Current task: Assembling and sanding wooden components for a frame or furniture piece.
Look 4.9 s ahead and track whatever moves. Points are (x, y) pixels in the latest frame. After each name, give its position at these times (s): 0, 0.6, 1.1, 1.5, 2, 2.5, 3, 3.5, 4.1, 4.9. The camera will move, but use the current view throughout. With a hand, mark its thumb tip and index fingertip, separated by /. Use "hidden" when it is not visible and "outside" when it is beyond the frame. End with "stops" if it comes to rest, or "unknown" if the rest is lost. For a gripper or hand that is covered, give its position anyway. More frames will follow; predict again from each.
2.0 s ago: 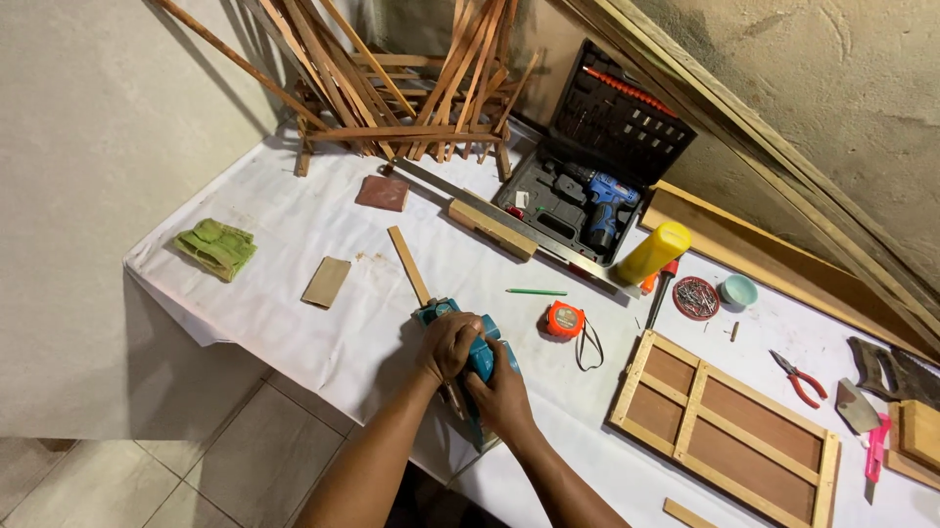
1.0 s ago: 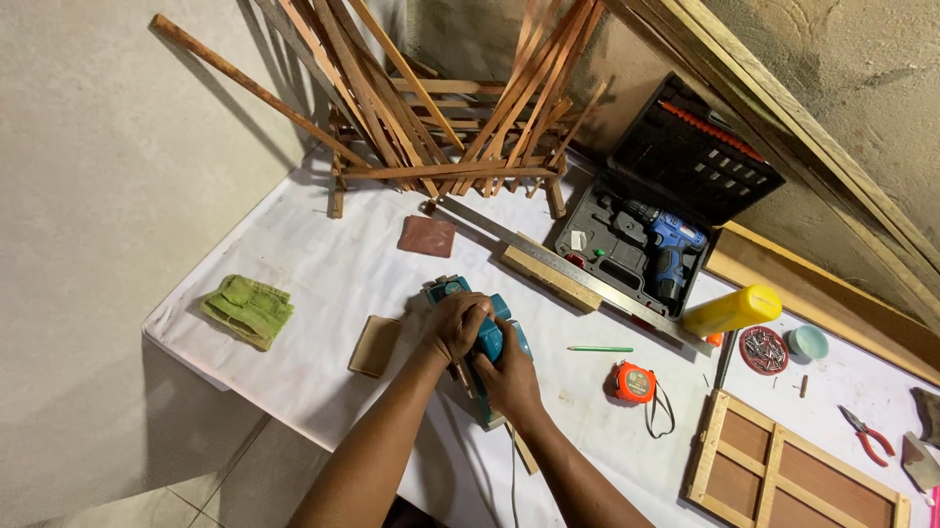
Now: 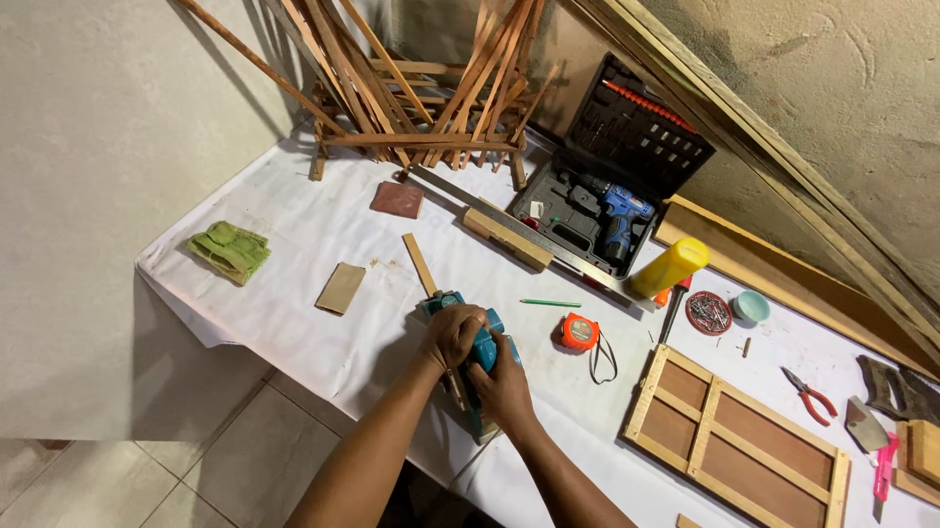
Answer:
teal electric planer: (470, 359) (451, 295) (446, 276) (463, 330) (480, 366) (454, 296) (458, 298) (579, 450) (602, 491) outside
left hand: (481, 315)/(480, 328) (458, 253)/(458, 269) (448, 234)/(452, 252) (466, 289)/(467, 303) (483, 322)/(483, 334) (457, 255)/(460, 269) (461, 251)/(464, 266) (589, 402)/(585, 410) (619, 450)/(609, 456) outside
right hand: (473, 365)/(489, 333) (448, 298)/(468, 273) (442, 282)/(461, 258) (459, 336)/(477, 307) (477, 371)/(495, 340) (450, 300)/(469, 275) (457, 297)/(474, 269) (579, 458)/(597, 414) (600, 501)/(617, 451) outside

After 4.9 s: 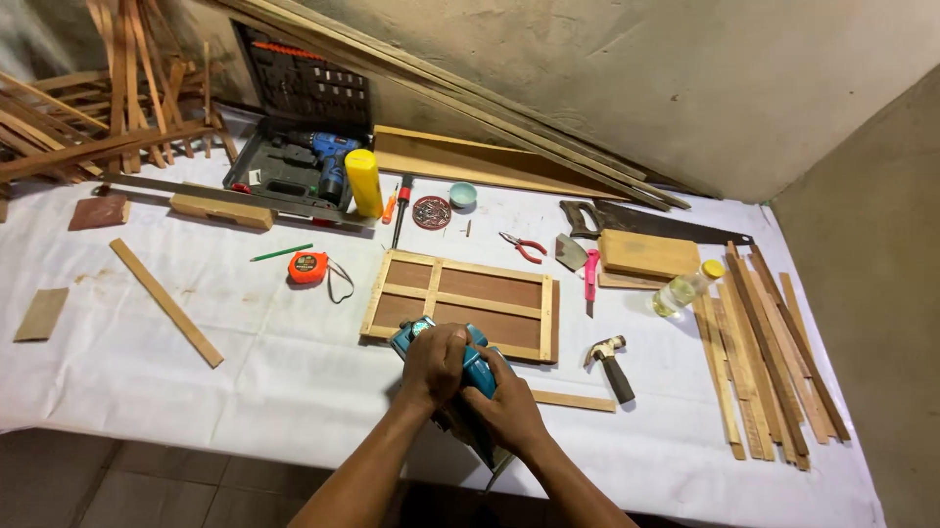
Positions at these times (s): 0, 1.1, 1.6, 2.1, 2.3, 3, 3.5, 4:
teal electric planer: (463, 381) (707, 403) (684, 401) (684, 403) (681, 405) (702, 401) stops
left hand: (458, 330)/(464, 345) (749, 355)/(741, 372) (729, 354)/(720, 373) (727, 361)/(721, 379) (723, 358)/(723, 370) (581, 350)/(579, 354) (461, 346)/(462, 348) (304, 307)/(310, 308)
right hand: (467, 390)/(474, 347) (743, 408)/(743, 375) (721, 402)/(729, 375) (712, 405)/(725, 382) (711, 405)/(742, 376) (580, 374)/(584, 348) (466, 367)/(466, 342) (303, 325)/(302, 301)

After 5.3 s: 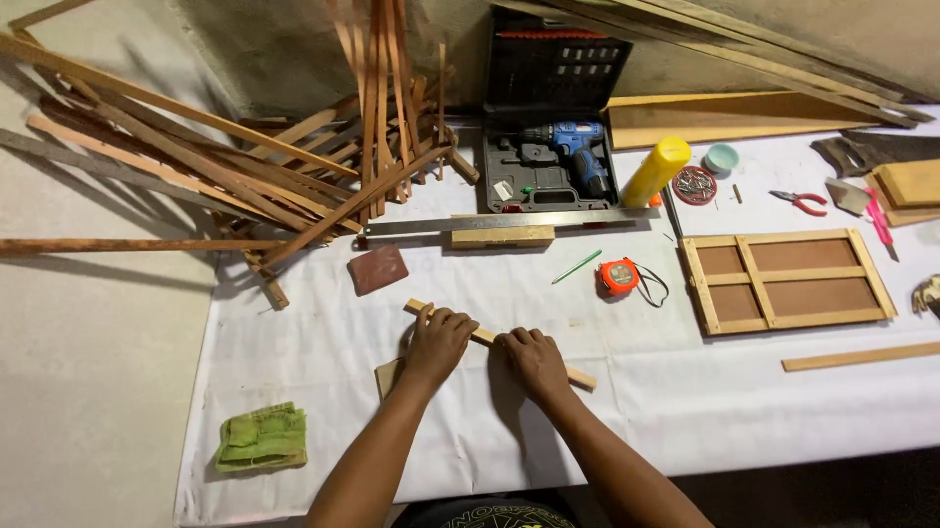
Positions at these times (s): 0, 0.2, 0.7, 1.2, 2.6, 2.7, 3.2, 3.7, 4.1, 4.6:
short flat wooden strip: (496, 342) (499, 337) (496, 333) (510, 321) (512, 327) (513, 326) (482, 328) (503, 325) (495, 327) (495, 327)
folded tan sandpaper: (388, 378) (388, 378) (388, 378) (416, 379) (503, 327) (502, 328) (564, 319) (484, 324) (516, 320) (537, 319)
left hand: (466, 337)/(473, 324) (469, 335)/(471, 328) (460, 331)/(460, 328) (407, 374)/(400, 346) (485, 356)/(487, 325) (477, 349)/(486, 322) (460, 355)/(460, 329) (460, 362)/(464, 326) (455, 363)/(457, 328) (455, 372)/(456, 331)
right hand: (506, 352)/(498, 341) (511, 340)/(503, 330) (504, 331)/(504, 322) (421, 378)/(434, 360) (497, 354)/(497, 326) (492, 354)/(490, 327) (569, 343)/(566, 314) (494, 354)/(492, 323) (523, 348)/(516, 318) (535, 343)/(536, 315)

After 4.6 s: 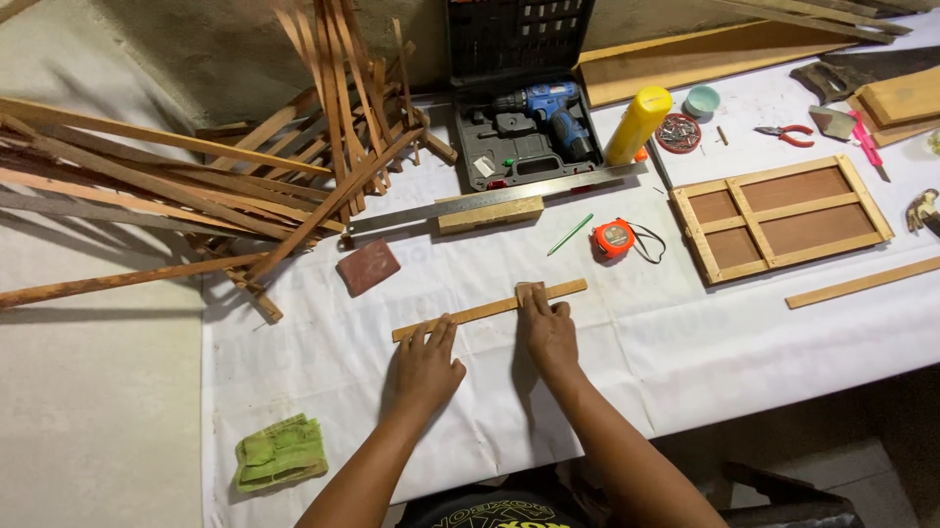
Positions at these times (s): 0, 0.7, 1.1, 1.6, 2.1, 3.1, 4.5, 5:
folded tan sandpaper: (530, 295) (569, 284) (510, 304) (463, 329) (461, 315) (468, 307) (426, 314) (460, 309)
left hand: (455, 362)/(449, 320) (453, 360)/(444, 317) (450, 359)/(448, 321) (466, 344)/(453, 320) (487, 338)/(465, 306) (515, 342)/(476, 302) (478, 339)/(432, 307) (514, 346)/(468, 306)
right hand: (531, 319)/(528, 291) (577, 309)/(566, 282) (517, 332)/(509, 302) (465, 346)/(453, 324) (519, 320)/(502, 306) (527, 313)/(509, 294) (539, 304)/(521, 291) (544, 307)/(527, 288)

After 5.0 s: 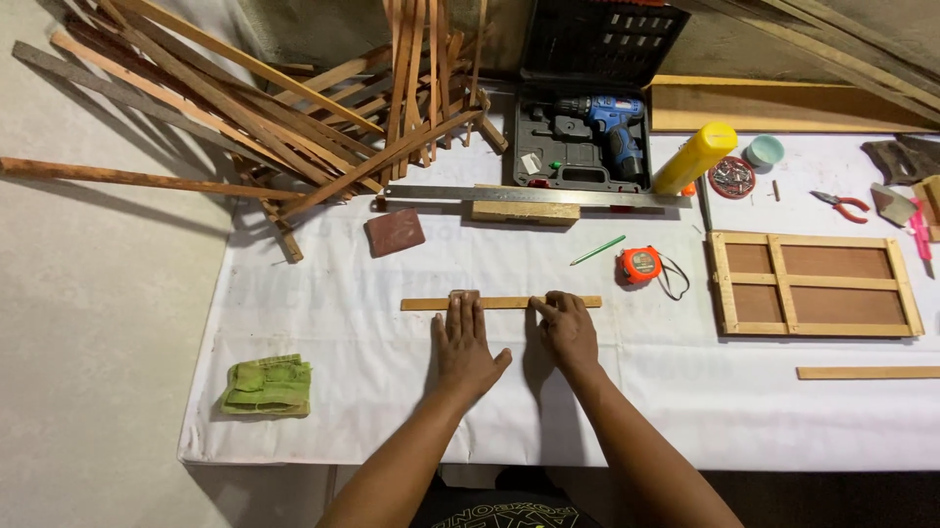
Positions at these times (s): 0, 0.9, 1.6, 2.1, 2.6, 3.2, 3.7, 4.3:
short flat wooden strip: (501, 302) (501, 302) (504, 301) (487, 301) (503, 304) (489, 305) (497, 308) (482, 308)
folded tan sandpaper: (464, 299) (429, 298) (418, 294) (502, 296) (419, 297) (508, 298) (405, 301) (518, 300)
left hand: (507, 350)/(473, 299) (484, 342)/(441, 297) (465, 331)/(428, 289) (536, 343)/(513, 296) (458, 330)/(427, 293) (535, 352)/(520, 300) (450, 344)/(412, 300) (539, 358)/(528, 301)

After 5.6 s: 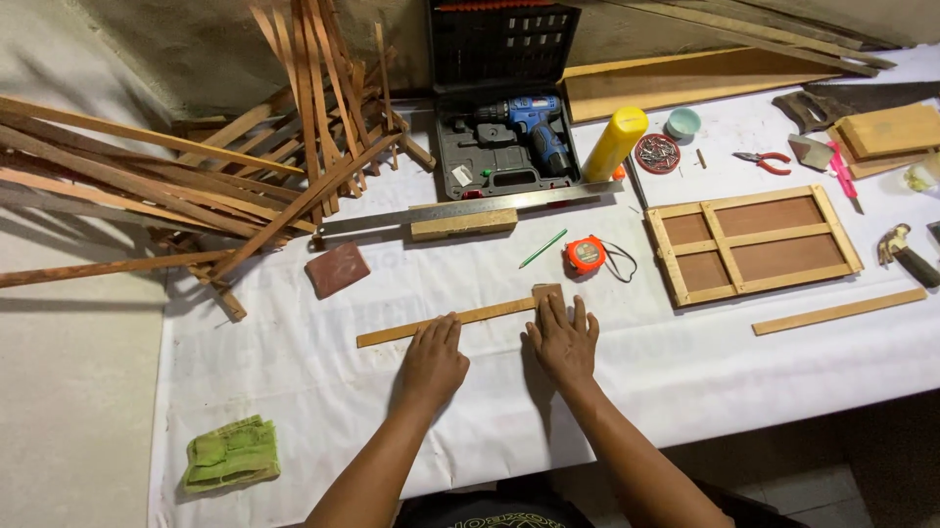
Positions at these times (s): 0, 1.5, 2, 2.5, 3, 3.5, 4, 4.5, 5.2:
folded tan sandpaper: (548, 298) (517, 364) (517, 364) (517, 364) (516, 353) (484, 307) (501, 302) (482, 307) (458, 317)
left hand: (458, 352)/(454, 319) (457, 319)/(459, 312) (447, 318)/(446, 312) (453, 329)/(451, 324) (519, 366)/(515, 352) (449, 354)/(441, 325) (424, 333)/(436, 320) (446, 341)/(448, 311) (438, 343)/(439, 305)
right hand: (529, 329)/(547, 302) (523, 315)/(521, 309) (517, 310)/(511, 305) (521, 325)/(514, 311) (520, 382)/(525, 346) (487, 333)/(495, 304) (492, 328)/(496, 302) (493, 335)/(483, 304) (448, 350)/(442, 325)

